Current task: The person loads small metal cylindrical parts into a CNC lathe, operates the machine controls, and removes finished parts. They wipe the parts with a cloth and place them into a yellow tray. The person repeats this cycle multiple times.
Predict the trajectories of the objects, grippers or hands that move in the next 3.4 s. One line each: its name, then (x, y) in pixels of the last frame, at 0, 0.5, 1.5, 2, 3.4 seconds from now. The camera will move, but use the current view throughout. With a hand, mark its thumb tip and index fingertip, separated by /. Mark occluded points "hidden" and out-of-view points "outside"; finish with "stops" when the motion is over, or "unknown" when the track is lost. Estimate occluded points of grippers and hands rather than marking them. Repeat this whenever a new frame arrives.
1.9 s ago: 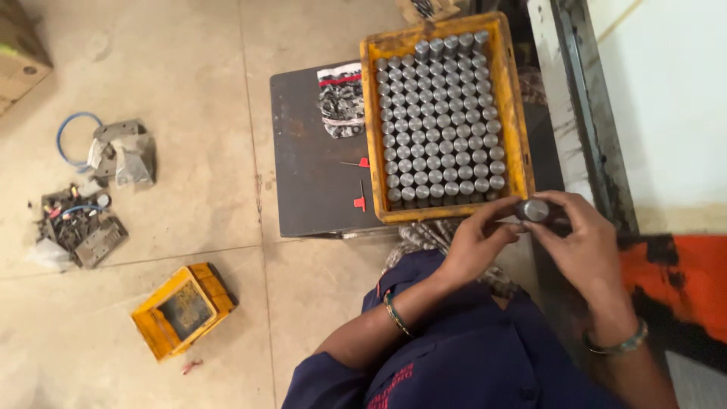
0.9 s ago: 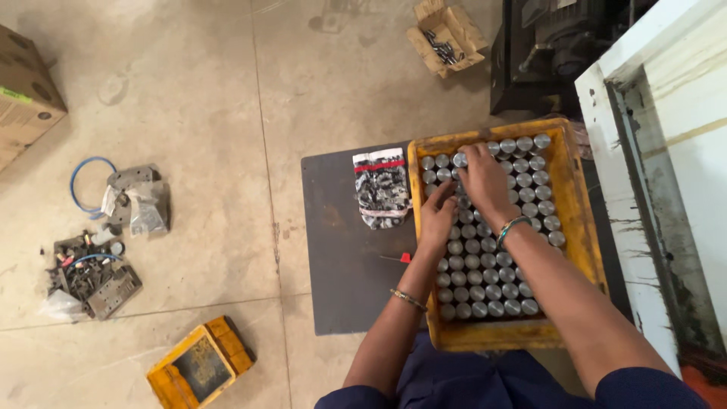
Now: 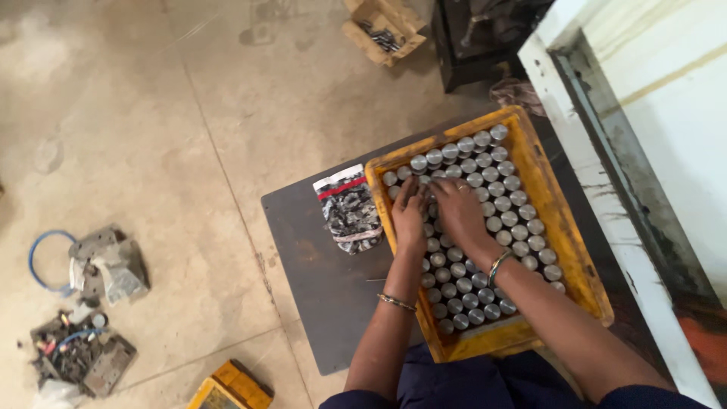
left hand: (417, 193)/(412, 174) (420, 212)/(414, 190) (439, 223)/(442, 198) (440, 225)/(443, 201) (498, 267)/(488, 244)
right hand: (436, 196)/(424, 174) (461, 238)/(466, 206) (549, 284)/(554, 248) (546, 296)/(555, 259) outside

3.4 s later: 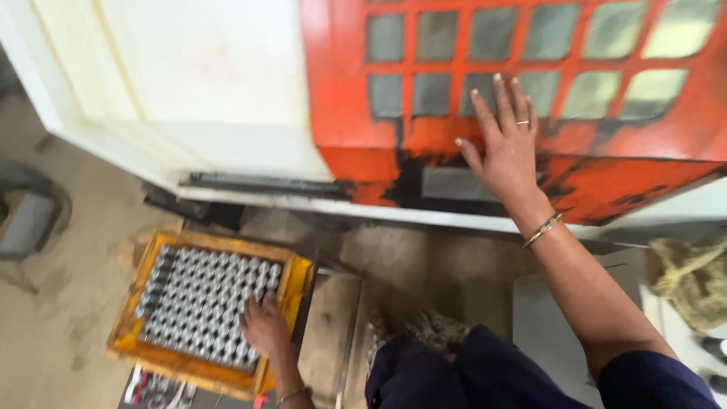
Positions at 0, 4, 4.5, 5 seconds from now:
right hand: (459, 141)/(474, 94) (537, 169)/(555, 139) (563, 184)/(591, 151) (686, 355)/outside

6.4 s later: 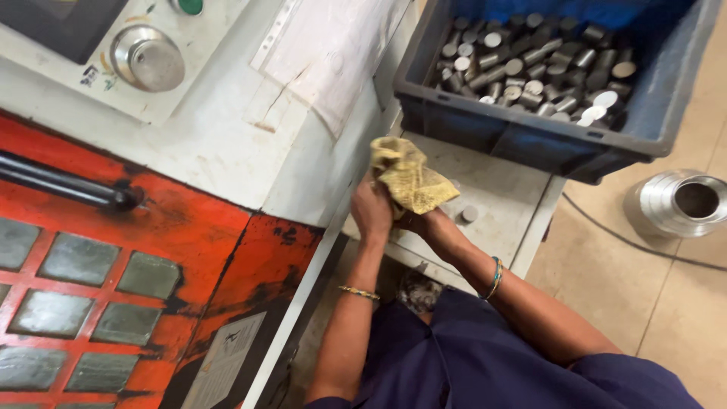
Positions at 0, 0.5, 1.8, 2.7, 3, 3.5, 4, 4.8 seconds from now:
yellow wiping cloth: (409, 177) (489, 145) (476, 84) (502, 62) (516, 68) (446, 151) (434, 188) (431, 224)
left hand: (384, 174)/(381, 171) (473, 189)/(465, 145) (405, 144)/(412, 127) (395, 159)/(402, 143) (428, 144)/(430, 123) (437, 179)/(432, 169) (474, 223)/(490, 207) (404, 206)/(403, 197)
right hand: (414, 199)/(398, 194) (517, 144)/(492, 135) (491, 63)/(502, 61) (520, 18)/(511, 23) (552, 80)/(519, 70) (472, 154)/(464, 144) (466, 167)/(439, 159) (438, 198)/(423, 192)

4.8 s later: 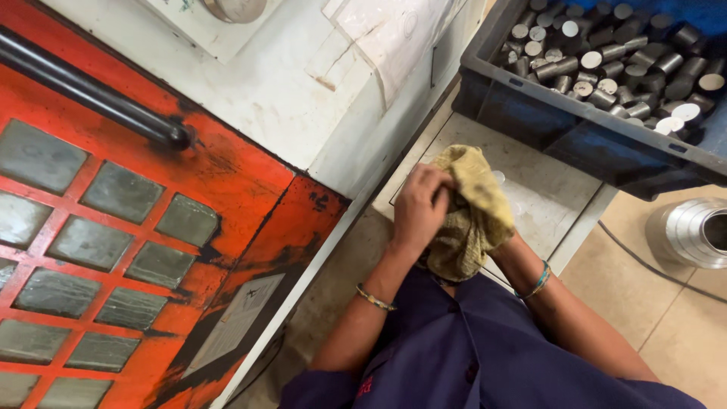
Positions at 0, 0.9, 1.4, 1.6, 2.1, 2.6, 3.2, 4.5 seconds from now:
dull metal cylinder blank: hidden hidden (456, 200) (439, 192) (423, 198) (409, 204) (423, 186) (461, 178)
yellow wiping cloth: (468, 210) (465, 190) (472, 182) (493, 164) (443, 194) (429, 179) (528, 51) (503, 61)
left hand: (445, 188)/(447, 179) (447, 206)/(454, 181) (457, 211)/(448, 188) (448, 200)/(438, 188) (435, 202)/(435, 191) (426, 197)/(416, 191) (408, 186)/(424, 180) (297, 155)/(286, 140)
right hand: (474, 185)/(459, 177) (477, 174)/(458, 164) (484, 168)/(468, 157) (501, 159)/(488, 148) (450, 194)/(449, 173) (437, 192)/(437, 170) (564, 60)/(601, 15) (458, 192)/(460, 164)

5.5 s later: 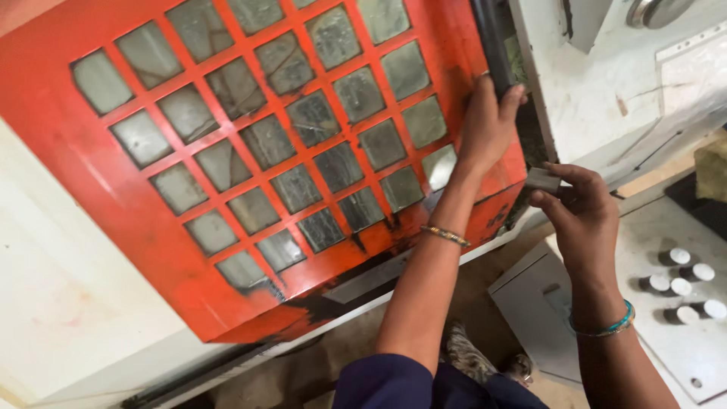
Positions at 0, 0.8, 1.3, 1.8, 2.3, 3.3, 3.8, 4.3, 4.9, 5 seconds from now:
dull metal cylinder blank: (543, 181) (364, 205) (297, 150) (283, 109) (291, 104) (268, 97) stops
shiny machined metal cylinder: hidden (241, 96) (241, 96) (263, 94) hidden hidden hidden hidden hidden hidden
orange sliding lathe door: (278, 136) (61, 250) (36, 273) (36, 301) (31, 319) (49, 326) (43, 335) (38, 341) (31, 347) (31, 348)
left hand: (518, 86)/(507, 87) (224, 224)/(224, 220) (189, 242)/(163, 246) (200, 260)/(174, 267) (193, 267)/(169, 277) (190, 264)/(168, 276) (188, 268)/(164, 282) (187, 269)/(163, 283) stops
right hand: (536, 194)/(552, 169) (368, 215)/(363, 199) (298, 148)/(297, 141) (270, 82)/(273, 96) (290, 87)/(283, 94) (270, 89)/(278, 94) (272, 89)/(281, 95) (267, 89)/(276, 100) stops

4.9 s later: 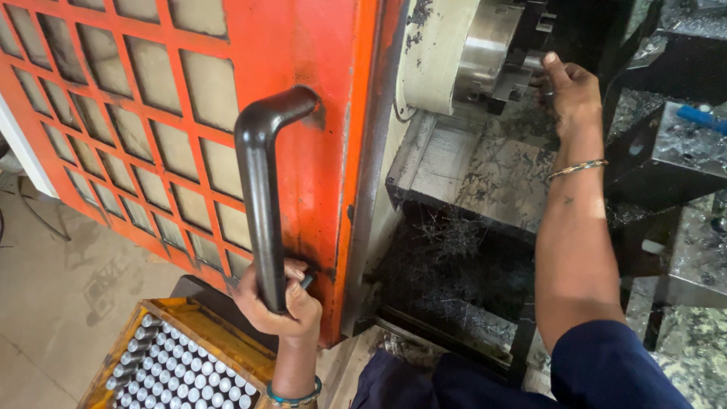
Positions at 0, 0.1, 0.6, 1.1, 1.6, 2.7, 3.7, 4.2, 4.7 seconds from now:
orange sliding lathe door: (153, 148) (154, 148) (153, 148) (151, 149) (151, 148) (139, 131) (246, 225) (577, 299) (708, 364)
left hand: (295, 287)/(264, 265) (295, 286)/(263, 263) (296, 286)/(264, 264) (296, 287)/(266, 263) (292, 285)/(262, 267) (296, 279)/(269, 259) (453, 373)/(445, 312) outside outside
right hand: (550, 53)/(542, 74) (550, 54)/(542, 75) (548, 55)/(542, 76) (547, 54)/(539, 75) (547, 54)/(539, 75) (536, 68)/(543, 62) outside unknown

